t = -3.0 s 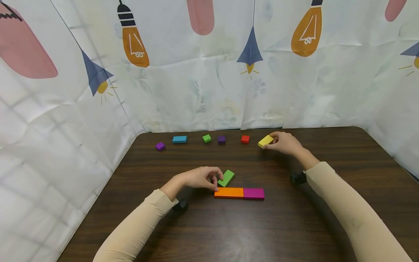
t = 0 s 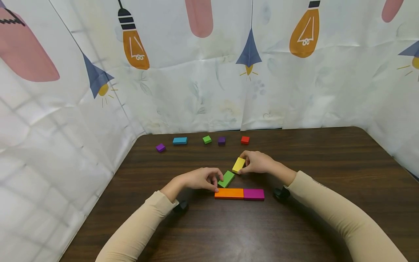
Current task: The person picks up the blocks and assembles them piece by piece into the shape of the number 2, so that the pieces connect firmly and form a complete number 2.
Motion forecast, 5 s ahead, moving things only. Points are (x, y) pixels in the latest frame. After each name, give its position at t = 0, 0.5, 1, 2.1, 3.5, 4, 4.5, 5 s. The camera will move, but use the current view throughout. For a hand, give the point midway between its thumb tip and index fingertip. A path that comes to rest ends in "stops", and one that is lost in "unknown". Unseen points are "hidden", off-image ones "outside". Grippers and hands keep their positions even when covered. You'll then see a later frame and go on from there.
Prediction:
right hand: (234, 167) (233, 168) (233, 166) (232, 165) (232, 166) (234, 160) (236, 148) (238, 139)

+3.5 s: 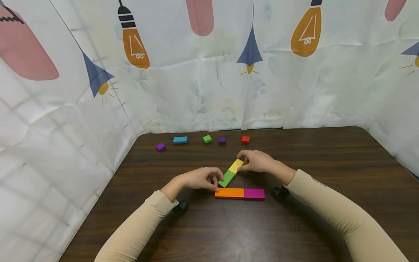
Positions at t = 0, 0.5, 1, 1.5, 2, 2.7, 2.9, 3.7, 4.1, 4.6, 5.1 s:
small red block: (245, 139) (245, 139) (245, 139) (245, 139) (245, 139) (245, 139) (245, 140) (245, 141) (246, 144) (246, 147) (245, 151)
right hand: (232, 165) (234, 159) (236, 147) (239, 139) (241, 139) (241, 139) (241, 140) (241, 141) (241, 144) (242, 148) (241, 152)

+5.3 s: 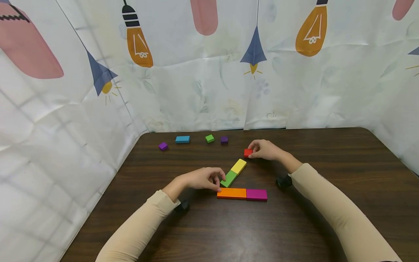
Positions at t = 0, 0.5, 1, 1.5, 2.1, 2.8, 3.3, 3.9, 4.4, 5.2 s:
right hand: (243, 154) (242, 157) (241, 157) (240, 156) (240, 156) (240, 157) (240, 157) (241, 155) (243, 147) (231, 140)

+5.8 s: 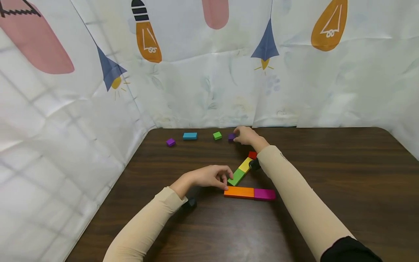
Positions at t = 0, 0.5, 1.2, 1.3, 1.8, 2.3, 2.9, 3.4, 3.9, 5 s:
small dark purple block: (232, 137) (231, 137) (233, 136) (235, 135) (243, 136) (248, 141) (252, 146) stops
right hand: (228, 137) (228, 138) (231, 137) (232, 136) (240, 138) (245, 142) (249, 146) (252, 147) stops

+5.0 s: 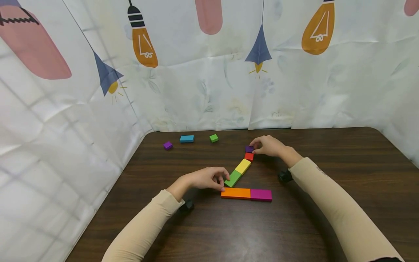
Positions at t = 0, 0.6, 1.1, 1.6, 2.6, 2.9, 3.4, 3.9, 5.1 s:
left hand: (220, 187) (220, 188) (221, 188) (220, 188) (219, 184) (214, 171) (206, 153) (200, 141) (206, 138)
right hand: (246, 151) (246, 150) (246, 150) (247, 148) (250, 153) (250, 163) (243, 182) (240, 185) (238, 183)

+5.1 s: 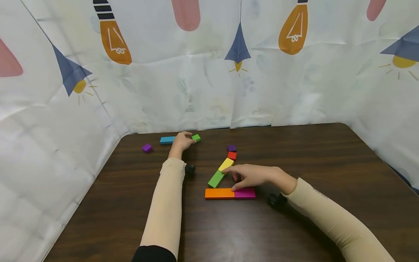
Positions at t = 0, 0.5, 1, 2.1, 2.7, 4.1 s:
small green block: (196, 138) (196, 138) (196, 140) (207, 139) (213, 141) (223, 143)
left hand: (187, 139) (187, 139) (188, 140) (200, 140) (205, 142) (215, 144)

